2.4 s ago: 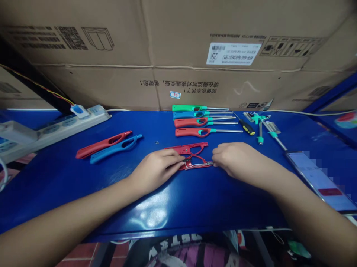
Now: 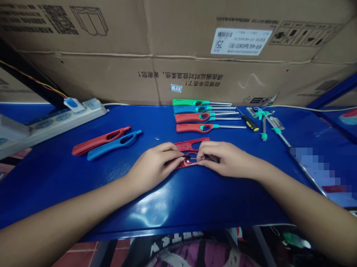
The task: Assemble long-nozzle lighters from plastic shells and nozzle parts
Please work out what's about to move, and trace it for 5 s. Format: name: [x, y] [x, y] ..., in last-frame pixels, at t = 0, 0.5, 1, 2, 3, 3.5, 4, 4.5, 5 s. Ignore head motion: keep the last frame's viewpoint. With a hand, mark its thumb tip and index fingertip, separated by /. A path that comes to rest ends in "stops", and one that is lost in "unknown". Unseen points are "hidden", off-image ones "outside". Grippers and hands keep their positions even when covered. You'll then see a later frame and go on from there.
left hand: [183, 159]/[187, 158] [182, 159]/[186, 159] [181, 163]/[186, 158] [181, 170]/[182, 158] [186, 171]/[190, 163] [179, 170]/[188, 162] [177, 173]/[190, 169] [180, 171]/[188, 165] [180, 174]/[191, 167]
right hand: [201, 163]/[199, 164] [199, 162]/[199, 163] [199, 162]/[199, 163] [199, 163]/[200, 163] [194, 158]/[200, 163] [199, 169]/[199, 168] [206, 164]/[208, 162] [201, 175]/[202, 174] [200, 160]/[198, 163]

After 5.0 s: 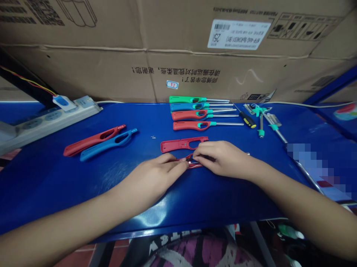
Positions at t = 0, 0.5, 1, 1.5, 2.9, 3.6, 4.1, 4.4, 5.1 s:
green plastic trigger: [257, 111] [257, 111] [259, 110] [255, 103] hidden [215, 147] [199, 154] [193, 159] [191, 161]
left hand: [177, 174]/[188, 166] [178, 174]/[187, 168] [181, 171]/[189, 166] [182, 169]/[191, 166] [183, 168]/[193, 164] [184, 169]/[192, 167] [187, 172]/[190, 171] [185, 170]/[188, 163] [185, 170]/[187, 161]
right hand: [197, 159]/[195, 161] [206, 140]/[203, 141] [258, 115]/[262, 111] [250, 107]/[252, 108] [200, 165]/[199, 166] [215, 152]/[218, 146] [204, 156]/[206, 156] [200, 161]/[202, 161] [201, 162]/[201, 165]

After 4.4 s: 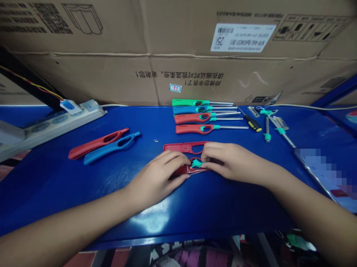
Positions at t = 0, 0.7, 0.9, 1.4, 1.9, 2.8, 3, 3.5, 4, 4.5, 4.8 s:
clear lighter fuel tank: [254, 112] [254, 112] [254, 112] [254, 112] [254, 112] [254, 112] [254, 112] [257, 110] [213, 120] [191, 147] [180, 157]
left hand: [188, 175]/[191, 168] [188, 175]/[190, 166] [188, 175]/[190, 166] [187, 175]/[194, 159] [189, 175]/[197, 165] [185, 177]/[196, 167] [183, 175]/[192, 167] [178, 178]/[187, 166] [180, 177]/[187, 168] [186, 176]/[185, 156] [185, 155]/[189, 157]
right hand: [203, 166]/[205, 166] [204, 167]/[205, 170] [203, 169]/[205, 171] [202, 168]/[203, 171] [204, 172]/[203, 173] [262, 115]/[263, 110] [255, 115]/[255, 114] [260, 113]/[259, 113] [220, 127]/[221, 124] [203, 152]/[204, 149] [188, 178]/[191, 169]

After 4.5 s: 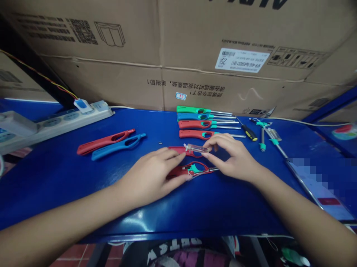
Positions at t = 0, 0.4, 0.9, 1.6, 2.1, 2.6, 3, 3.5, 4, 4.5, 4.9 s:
clear lighter fuel tank: [195, 149] [186, 157] [184, 156] [183, 157] [186, 163] [186, 165] stops
left hand: [189, 176]/[188, 158] [190, 156]/[193, 158] [192, 157]/[187, 161] [186, 150]/[189, 162] [189, 162]/[181, 175] [189, 164]/[182, 176] [188, 165]/[182, 177] [189, 165]/[184, 177] [188, 165]/[186, 176] [188, 166]/[188, 176] [190, 167]/[189, 178]
right hand: [205, 155]/[206, 152] [191, 178]/[193, 170] [198, 178]/[197, 178] [196, 172]/[197, 170] [195, 167]/[196, 169] [195, 166]/[197, 168] [194, 166]/[197, 168] [195, 167]/[197, 170] stops

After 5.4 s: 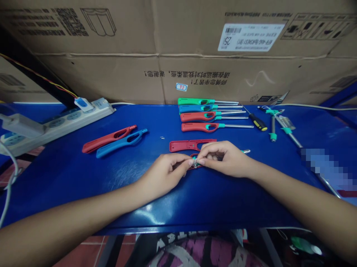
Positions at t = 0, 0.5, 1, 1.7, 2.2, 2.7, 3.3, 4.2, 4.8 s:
clear lighter fuel tank: [191, 162] [192, 161] [192, 161] [192, 160] [192, 160] [181, 165] stops
left hand: [194, 162]/[191, 175] [197, 165]/[195, 172] [196, 163]/[190, 178] [197, 162]/[191, 177] [197, 162]/[192, 177] [186, 166]/[184, 167] [182, 170]/[182, 169] [176, 172]/[178, 173] [176, 171]/[177, 170]
right hand: [196, 163]/[198, 166] [200, 159]/[201, 160] [197, 159]/[200, 161] [198, 157]/[201, 157] [198, 157]/[203, 159] [200, 152]/[196, 149] [200, 152]/[196, 150] [202, 181]/[185, 172] [207, 163]/[205, 165]

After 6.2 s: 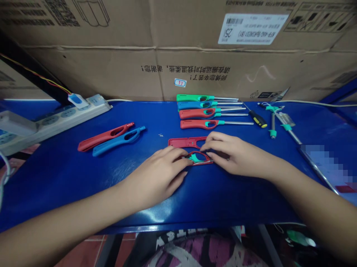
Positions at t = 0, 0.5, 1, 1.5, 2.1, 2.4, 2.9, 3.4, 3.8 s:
red lighter cover shell: [191, 142] [194, 136] [191, 147] [190, 155] stops
left hand: [185, 172]/[195, 165] [184, 164]/[198, 160] [181, 154]/[189, 141] [180, 164]/[182, 156] stops
right hand: [211, 154]/[201, 153] [215, 140]/[213, 140] [208, 145]/[203, 137] [201, 161]/[197, 151] stops

